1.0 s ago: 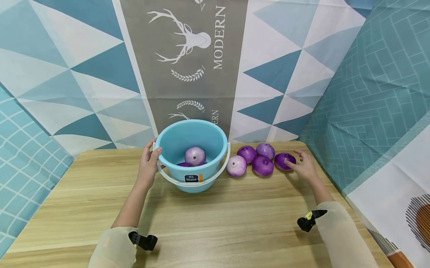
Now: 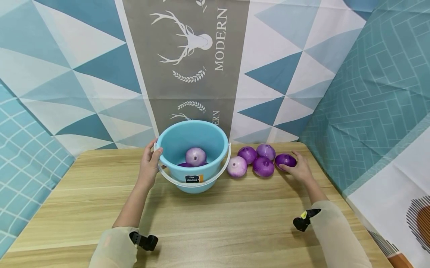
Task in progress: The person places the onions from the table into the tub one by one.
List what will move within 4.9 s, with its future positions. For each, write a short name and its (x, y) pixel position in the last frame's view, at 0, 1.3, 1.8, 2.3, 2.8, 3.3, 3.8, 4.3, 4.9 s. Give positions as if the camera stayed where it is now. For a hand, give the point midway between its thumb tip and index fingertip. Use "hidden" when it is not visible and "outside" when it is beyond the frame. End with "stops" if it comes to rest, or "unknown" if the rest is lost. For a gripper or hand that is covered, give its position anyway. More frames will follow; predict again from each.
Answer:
purple onion: (286, 162) (287, 161) (289, 160) (289, 156) (288, 153) (286, 150) (283, 148) (281, 144) (278, 142)
right hand: (285, 158) (284, 160) (286, 158) (286, 154) (284, 151) (282, 148) (280, 145) (277, 141) (274, 139)

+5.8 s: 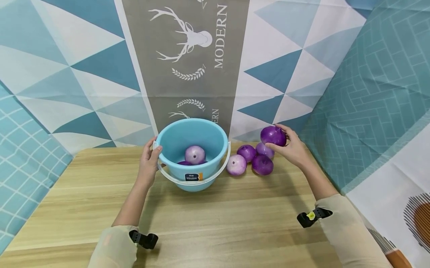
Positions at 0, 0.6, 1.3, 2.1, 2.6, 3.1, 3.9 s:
purple onion: (273, 137) (268, 135) (265, 133) (259, 130) (257, 128) (253, 126) (248, 126)
right hand: (269, 134) (263, 132) (261, 130) (255, 128) (252, 125) (248, 124) (243, 124)

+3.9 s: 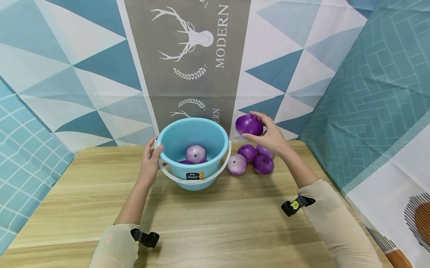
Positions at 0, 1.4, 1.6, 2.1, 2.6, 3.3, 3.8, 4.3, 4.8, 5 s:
purple onion: (249, 126) (236, 124) (234, 125) (227, 126) (219, 126) (209, 128) (202, 129) (198, 132) (196, 133) (194, 133)
right hand: (244, 124) (229, 122) (227, 123) (219, 124) (212, 124) (203, 126) (195, 128) (189, 131) (186, 131) (184, 132)

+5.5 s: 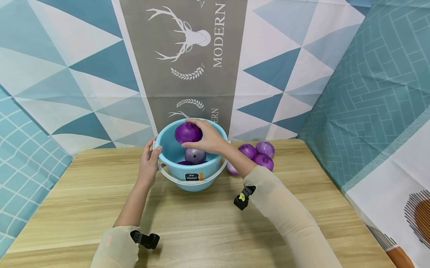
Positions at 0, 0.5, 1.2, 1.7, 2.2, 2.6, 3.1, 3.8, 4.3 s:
purple onion: (188, 134) (185, 135) (182, 139) (207, 150) stops
right hand: (179, 132) (176, 133) (173, 138) (173, 137) (178, 134) (182, 131) (192, 129) (207, 125) (218, 123)

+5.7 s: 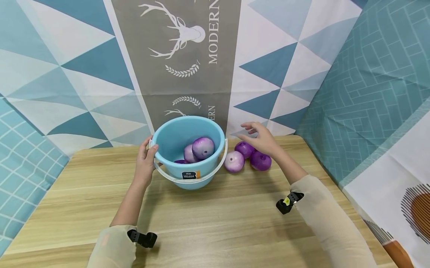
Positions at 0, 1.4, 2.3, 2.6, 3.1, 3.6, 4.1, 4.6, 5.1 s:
purple onion: (261, 161) (261, 161) (261, 161) (261, 161) (261, 159) (263, 160) (267, 158) (269, 155) (271, 151)
right hand: (236, 131) (255, 149) (257, 156) (258, 157) (256, 158) (257, 158) (261, 156) (263, 153) (264, 149)

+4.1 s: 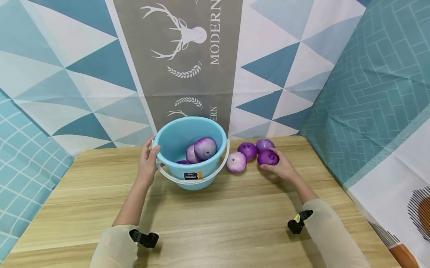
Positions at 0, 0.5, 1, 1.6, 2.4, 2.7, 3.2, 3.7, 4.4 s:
purple onion: (268, 159) (270, 156) (271, 152) (270, 148) (268, 144) (267, 142) (264, 138) (260, 134) (254, 129)
right hand: (263, 156) (265, 153) (267, 150) (264, 146) (263, 141) (262, 139) (258, 135) (255, 130) (248, 126)

